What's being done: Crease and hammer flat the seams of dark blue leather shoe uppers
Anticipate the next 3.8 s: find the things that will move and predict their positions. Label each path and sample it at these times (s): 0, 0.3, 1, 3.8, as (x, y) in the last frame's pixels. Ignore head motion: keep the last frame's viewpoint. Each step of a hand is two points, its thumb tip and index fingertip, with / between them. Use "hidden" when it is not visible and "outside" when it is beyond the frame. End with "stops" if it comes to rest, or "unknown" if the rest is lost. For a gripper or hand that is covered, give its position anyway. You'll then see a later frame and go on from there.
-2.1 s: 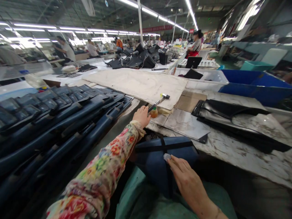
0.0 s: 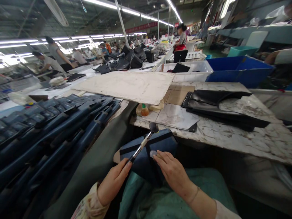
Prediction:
small mallet with metal shaft: (143, 144) (138, 148) (125, 157) (145, 103)
dark blue leather shoe upper: (150, 155) (150, 154) (149, 156) outside
small flat gray creasing tool: (153, 154) (153, 154) (153, 155) outside
right hand: (163, 163)/(153, 156) (162, 163)/(153, 156) (163, 163)/(153, 157) outside

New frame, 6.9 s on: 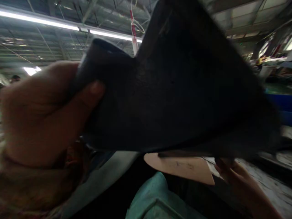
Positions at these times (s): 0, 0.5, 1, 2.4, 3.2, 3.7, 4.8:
dark blue leather shoe upper: hidden (182, 114) (167, 146) (186, 176) (179, 172) (179, 171) (178, 169)
small flat gray creasing tool: hidden hidden (197, 128) (216, 163) (220, 191) (221, 191) (198, 166)

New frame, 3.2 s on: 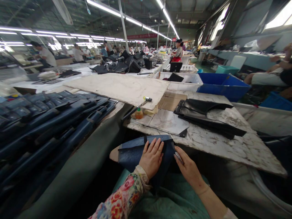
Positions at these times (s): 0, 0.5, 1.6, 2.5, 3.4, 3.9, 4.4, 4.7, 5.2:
small flat gray creasing tool: (178, 157) (179, 158) (162, 145) (148, 148) (148, 149) (148, 148) (147, 146) (149, 145) (156, 145)
left hand: (161, 154)/(164, 144) (167, 149)/(170, 144) (155, 152)/(159, 146) (140, 160)/(143, 150) (143, 158)/(145, 149) (143, 151)/(144, 153) (143, 155)/(146, 152) (143, 155)/(147, 150) (136, 157)/(139, 150)
right hand: (177, 158)/(174, 148) (178, 158)/(173, 150) (166, 151)/(161, 145) (151, 152)/(148, 148) (151, 151)/(148, 149) (152, 149)/(148, 149) (150, 149)/(146, 147) (154, 149)/(148, 145) (161, 151)/(156, 146)

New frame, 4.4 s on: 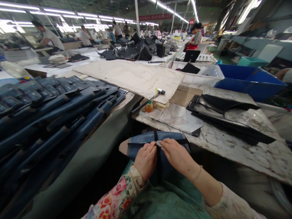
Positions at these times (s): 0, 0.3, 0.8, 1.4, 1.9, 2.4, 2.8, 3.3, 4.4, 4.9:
small mallet with metal shaft: (150, 100) (150, 100) (150, 100) (150, 100) (150, 100) (150, 100) (150, 100) (152, 96) (142, 158) (142, 148)
small flat gray creasing tool: (159, 144) (162, 142) (170, 144) (147, 146) (132, 145) (138, 146) (159, 148) (160, 155) (164, 158) (163, 157)
left hand: (155, 152)/(158, 149) (155, 153)/(159, 148) (147, 153)/(150, 146) (141, 155)/(145, 146) (128, 153)/(130, 146) (130, 154)/(130, 145) (137, 139)/(137, 140) (148, 105)/(146, 106) (128, 174)/(130, 173) (131, 167)/(133, 165)
right hand: (163, 147)/(158, 145) (168, 147)/(161, 143) (175, 151)/(169, 144) (154, 151)/(145, 147) (138, 149)/(130, 146) (146, 150)/(137, 146) (171, 157)/(158, 149) (171, 166)/(160, 156) (174, 168)/(163, 159) (173, 168)/(163, 157)

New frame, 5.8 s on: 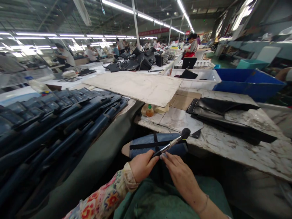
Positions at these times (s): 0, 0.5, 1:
small mallet with metal shaft: (169, 146) (136, 160) (132, 142)
left hand: (158, 158)/(155, 162) (124, 176)/(125, 180) (122, 157)/(124, 154)

